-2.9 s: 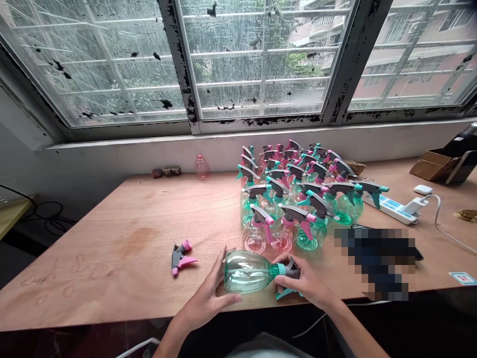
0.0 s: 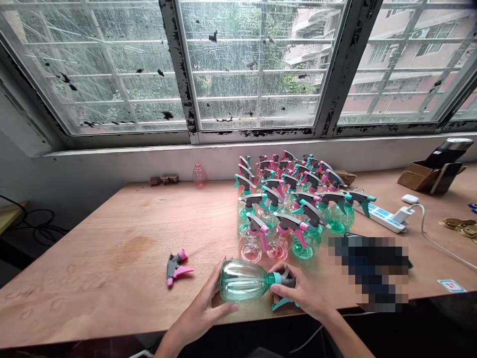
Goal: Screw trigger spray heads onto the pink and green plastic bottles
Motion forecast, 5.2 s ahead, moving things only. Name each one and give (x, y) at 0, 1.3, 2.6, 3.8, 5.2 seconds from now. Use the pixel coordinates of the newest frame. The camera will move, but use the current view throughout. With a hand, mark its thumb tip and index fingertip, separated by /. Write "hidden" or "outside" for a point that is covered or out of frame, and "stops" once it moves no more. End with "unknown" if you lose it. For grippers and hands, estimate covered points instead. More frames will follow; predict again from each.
green plastic bottle: (244, 280) (245, 280) (244, 279) (245, 280) (243, 302)
teal and grey spray head: (285, 281) (285, 282) (285, 283) (286, 282) (296, 300)
left hand: (235, 305)/(225, 256) (234, 304)/(223, 256) (236, 303)/(223, 254) (233, 299)/(224, 255) (240, 324)/(217, 266)
right hand: (271, 287)/(273, 279) (271, 288)/(273, 280) (271, 289)/(273, 280) (272, 287)/(273, 281) (282, 300)/(281, 300)

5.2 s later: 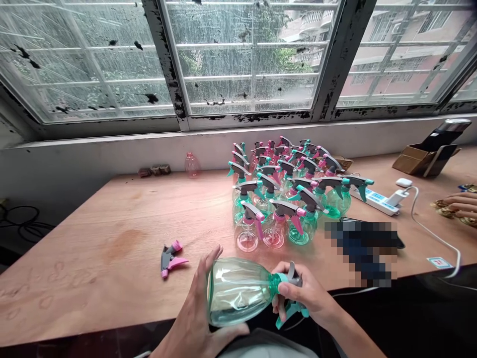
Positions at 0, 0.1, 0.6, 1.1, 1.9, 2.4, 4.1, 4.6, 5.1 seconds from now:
green plastic bottle: (238, 291) (238, 292) (236, 288) (246, 293) (249, 323) (245, 321) (351, 230) (331, 227) (328, 225)
teal and grey spray head: (291, 286) (292, 287) (296, 302) (318, 324) outside outside (380, 213) (341, 202) (348, 200)
left hand: (236, 313)/(209, 259) (240, 332)/(208, 255) (235, 318)/(209, 256) (225, 315)/(216, 288) (223, 346)/(217, 312) (228, 351)/(218, 305) (254, 316)/(263, 287) (246, 300)/(253, 285) (247, 258)/(245, 260)
right hand: (278, 288)/(277, 286) (276, 291)/(274, 284) (278, 289)/(275, 287) (286, 292)/(281, 293) (299, 313)/(288, 321) (291, 312)/(284, 309) (350, 213)/(374, 222) (322, 209)/(338, 210) (322, 202)/(338, 200)

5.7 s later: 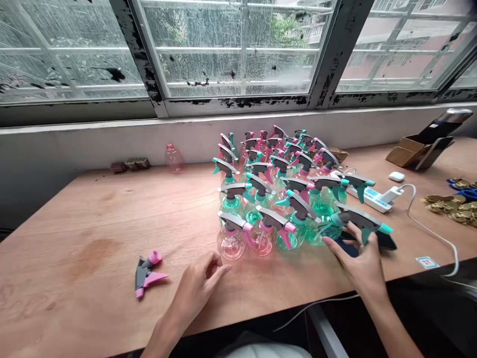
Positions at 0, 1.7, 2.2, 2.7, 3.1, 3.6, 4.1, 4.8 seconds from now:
teal and grey spray head: (363, 223) (346, 215) stops
pink plastic bottle: (174, 159) (162, 149) (161, 297) outside outside (136, 343) outside (155, 320)
pink and grey spray head: (146, 274) (144, 276) (182, 291) (298, 335) (476, 238) (259, 275) (262, 297) (275, 292)
left hand: (227, 265)/(218, 277) (169, 151)/(153, 143) (151, 324)/(150, 227) unknown
right hand: (324, 237)/(345, 223) (126, 311)/(128, 278) outside (366, 337)/(332, 342) outside (305, 309)/(283, 278) outside/(222, 298) (237, 327)/(246, 297)

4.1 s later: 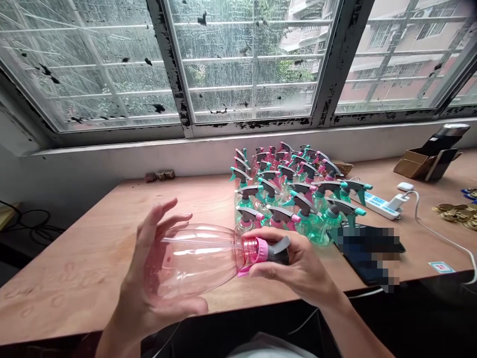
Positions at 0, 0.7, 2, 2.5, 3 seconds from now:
pink plastic bottle: (198, 262) (207, 243) (202, 250) (204, 262) (209, 258)
pink and grey spray head: (271, 253) (281, 250) (277, 253) (286, 254) (290, 258)
left hand: (206, 304)/(160, 204) (206, 264)/(159, 208) (215, 288)/(174, 204) (215, 313)/(170, 209) (217, 300)/(173, 209)
right hand: (247, 273)/(244, 245) (254, 263)/(260, 243) (250, 268)/(254, 247) (253, 276)/(261, 251) (255, 278)/(262, 250)

